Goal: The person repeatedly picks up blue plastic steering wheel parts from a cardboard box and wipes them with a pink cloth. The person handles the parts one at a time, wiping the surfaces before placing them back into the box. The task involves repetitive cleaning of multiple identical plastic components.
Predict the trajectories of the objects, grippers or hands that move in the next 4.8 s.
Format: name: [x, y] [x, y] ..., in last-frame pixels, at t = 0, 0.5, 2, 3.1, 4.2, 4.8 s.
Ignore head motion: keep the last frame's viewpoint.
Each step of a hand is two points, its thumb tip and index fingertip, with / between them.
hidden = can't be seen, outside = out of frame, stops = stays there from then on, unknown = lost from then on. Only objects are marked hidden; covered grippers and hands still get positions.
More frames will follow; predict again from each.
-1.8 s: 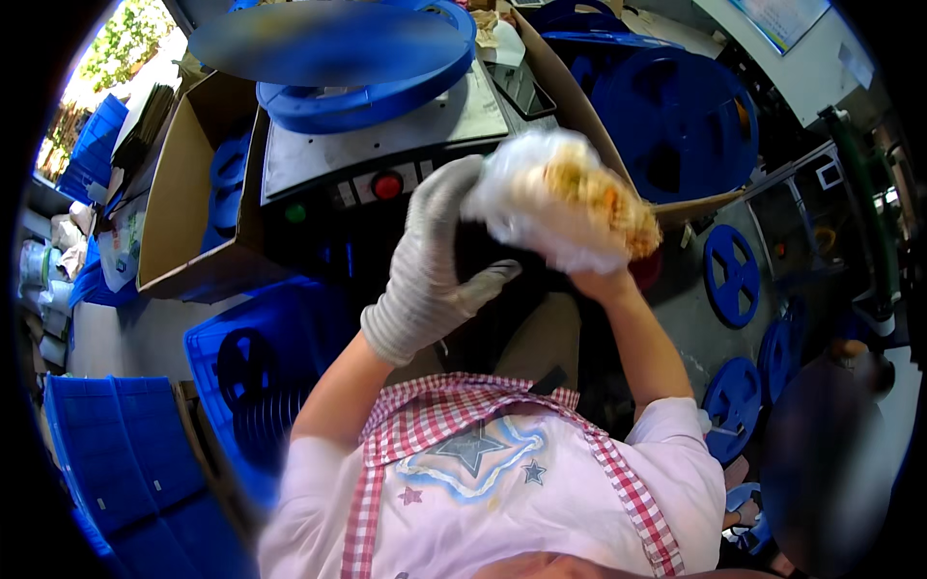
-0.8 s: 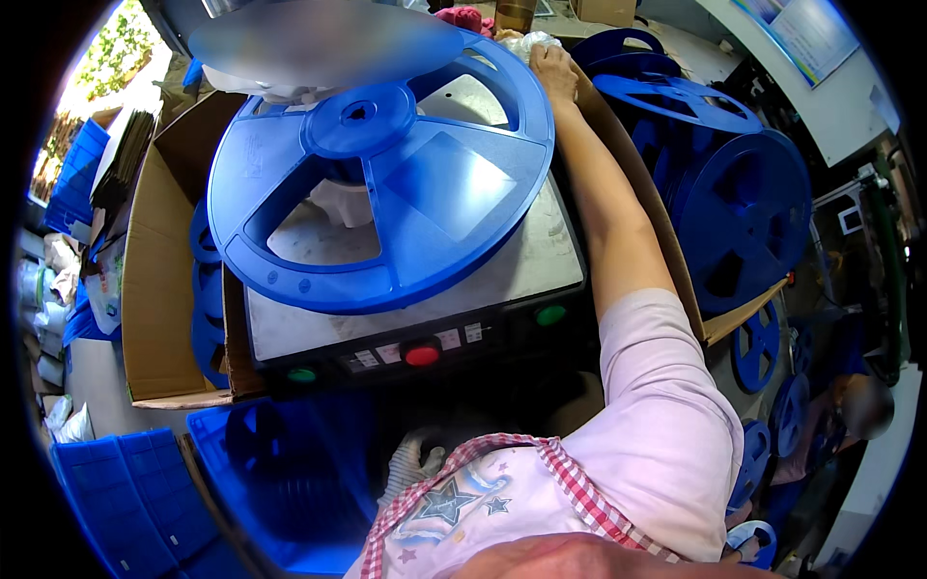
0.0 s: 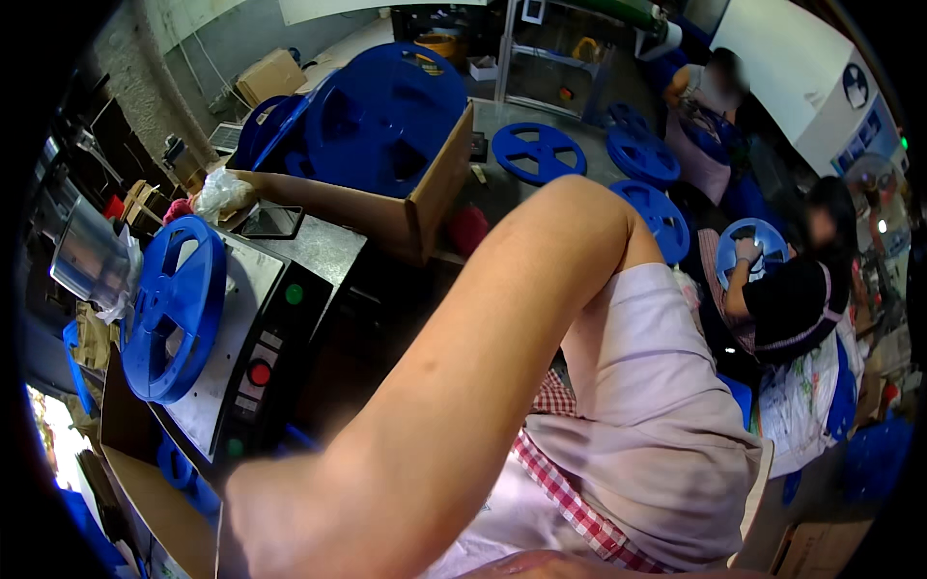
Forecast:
assembled blue plastic reel: [171, 307] [171, 307] outside outside hidden hidden
blue plastic reel half: [388, 119] [388, 119] hidden hidden [370, 119] [389, 99]
left hand: [416, 435]/[405, 418] [452, 437]/[442, 416] outside outside [369, 425]/[360, 404] [340, 273]/[327, 251]
right hand: [339, 550]/[332, 537] [505, 516]/[480, 514] [481, 360]/[466, 335] [467, 335]/[464, 301] [361, 143]/[402, 135] [384, 109]/[393, 120]

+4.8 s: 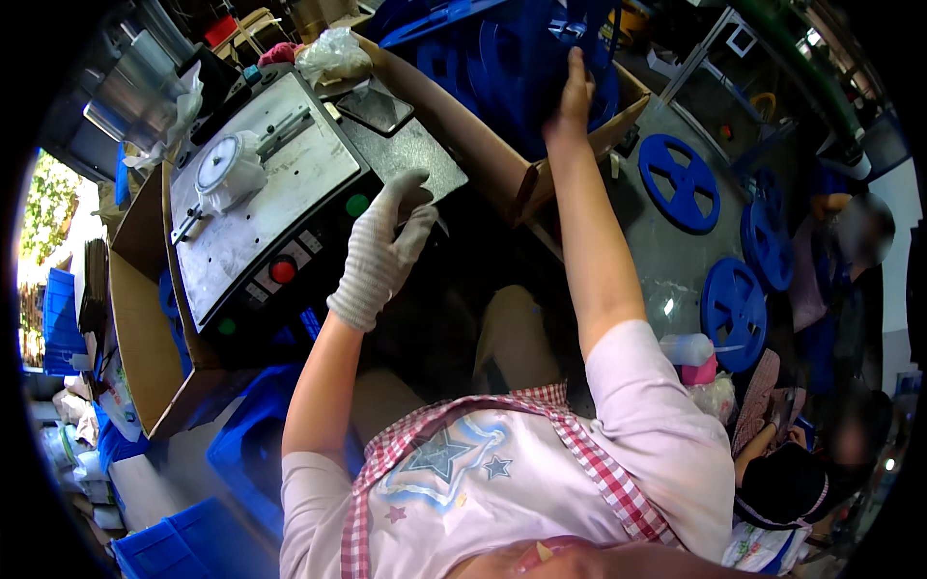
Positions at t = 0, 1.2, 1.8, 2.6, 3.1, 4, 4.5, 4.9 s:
blue plastic reel half: [558, 51] [296, 361] [411, 368] [373, 378] [274, 423] [277, 407] [252, 252] [228, 193]
blue plastic reel half: [582, 46] [592, 242] [503, 282] [464, 338] [319, 403] [318, 382] [229, 226] [207, 175]
left hand: [431, 216]/[429, 182] [301, 404]/[345, 351] [320, 386]/[347, 365] [387, 425]/[315, 390] [347, 439]/[290, 395] [337, 418]/[297, 367] [197, 319]/[201, 273] [193, 265]/[185, 239]
right hand: [572, 55]/[572, 69] [573, 293]/[515, 256] [503, 318]/[458, 324] [455, 351]/[411, 361] [344, 420]/[314, 359] [337, 419]/[309, 344] [251, 231]/[237, 173] [219, 166]/[219, 129]

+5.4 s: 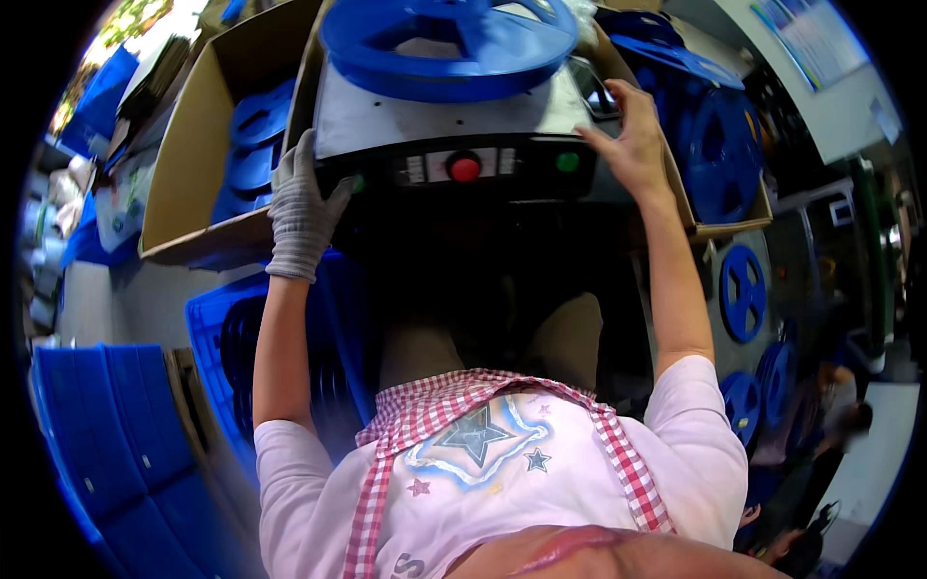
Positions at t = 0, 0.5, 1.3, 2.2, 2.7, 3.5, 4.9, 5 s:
blue plastic reel half: [449, 51] [449, 51] [449, 51] [402, 38] [228, 377] [242, 330] hidden hidden
blue plastic reel half: [449, 25] [449, 25] [449, 25] [398, 16] [215, 373] [230, 334] hidden hidden
blue plastic reel half: hidden [723, 150] [712, 190] [697, 325] [648, 272] [633, 245] [750, 264] [741, 264]
blue plastic reel half: hidden hidden hidden hidden hidden hidden [237, 87] [208, 86]
left hand: [341, 179]/[304, 132] [335, 213]/[310, 172] [688, 298]/[696, 238] [352, 42]/[363, 27] [147, 378]/[146, 376] [215, 319]/[201, 307] [218, 111]/[217, 95] [190, 142]/[191, 117]
right hand: [575, 123]/[603, 78] [672, 133]/[698, 122] [712, 221]/[760, 196] [685, 359]/[651, 316] [675, 303]/[618, 258] [646, 277]/[585, 234] [760, 321]/[718, 263] [752, 337]/[703, 264]

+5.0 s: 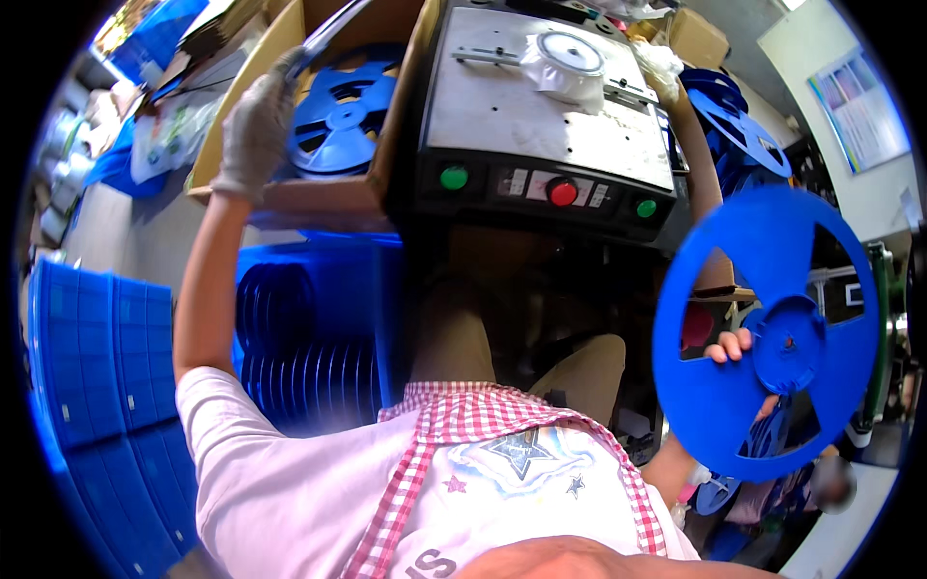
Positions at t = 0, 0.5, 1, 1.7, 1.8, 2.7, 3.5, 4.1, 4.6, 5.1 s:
blue plastic reel half: [779, 340] [629, 339] [707, 337] [664, 340] [663, 331] [610, 194] [561, 43] stops
blue plastic reel half: [327, 32] [621, 317] [594, 310] [585, 326] [574, 322] [582, 225] [554, 76] stops
left hand: [290, 83]/[299, 57] [524, 413]/[572, 429] [609, 379]/[581, 276] [604, 375]/[579, 273] [592, 364]/[567, 272] [594, 250]/[609, 202] [489, 119]/[506, 98] [425, 173]/[400, 118] [500, 321]/[515, 302] [494, 329]/[511, 312]
right hand: [775, 400]/[750, 334] [669, 326]/[614, 297] [672, 363]/[678, 290] [632, 359]/[639, 290] [629, 357]/[637, 289] [644, 247]/[648, 179] [568, 52]/[580, 29] [632, 204]/[672, 164] [571, 370]/[583, 352] [758, 249]/[785, 231]

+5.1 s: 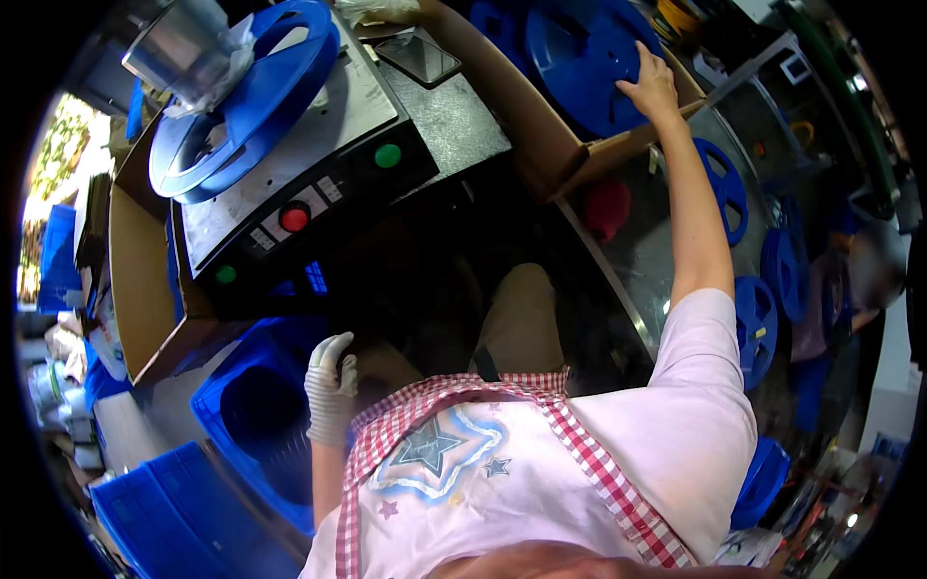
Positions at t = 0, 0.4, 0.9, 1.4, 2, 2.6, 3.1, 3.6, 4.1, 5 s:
blue plastic reel half: [239, 94] [239, 94] [240, 106] [163, 463] [239, 407] hidden hidden hidden hidden hidden
blue plastic reel half: [251, 111] [251, 111] [256, 123] [177, 461] [251, 400] hidden hidden hidden hidden hidden
blue plastic reel half: [597, 61] [598, 50] [714, 74] [664, 226] [561, 210] [688, 222] [779, 264] [365, 170] [378, 323] [384, 327]
blue plastic reel half: hidden hidden hidden hidden hidden [176, 277] [183, 305] [127, 371] [294, 341] [323, 329]
left hand: [347, 357]/[348, 336] [294, 386]/[287, 365] [211, 163]/[210, 143] [146, 455]/[137, 446] [230, 410]/[225, 409] [172, 259]/[154, 252] [195, 285]/[193, 281] [139, 359]/[119, 307] [305, 387]/[235, 283] [312, 397]/[246, 279]
right hand: [621, 81]/[638, 41] [636, 68]/[618, 17] [721, 122]/[697, 93] [688, 293]/[631, 207] [598, 290]/[521, 209] [708, 361]/[632, 232] [788, 387]/[707, 275] [355, 255]/[332, 199] [316, 358]/[293, 268] [332, 351]/[313, 263]

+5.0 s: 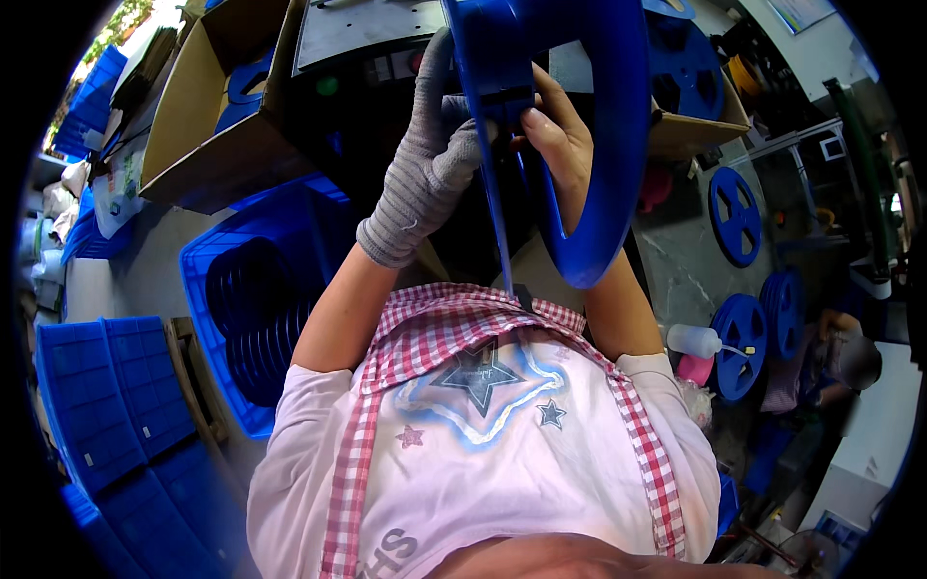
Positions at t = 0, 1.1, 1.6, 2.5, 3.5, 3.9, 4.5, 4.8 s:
blue plastic reel half: [579, 116] [460, 21] outside outside outside outside outside outside
blue plastic reel half: [481, 123] [450, 55] outside outside outside outside outside outside
blue plastic reel half: outside outside outside hidden outside outside [658, 79] [700, 76]
left hand: [492, 138]/[447, 44] [394, 52]/[420, 34] [345, 24]/[358, 6] [323, 88]/[304, 47] [391, 192]/[405, 160] [383, 194]/[399, 161] [408, 25]/outside outside
right hand: [522, 117]/[519, 62] [487, 41]/outside outside [542, 45]/[552, 16] outside [674, 19]/[666, 6] [652, 96]/[684, 89] [699, 87]/[711, 78]

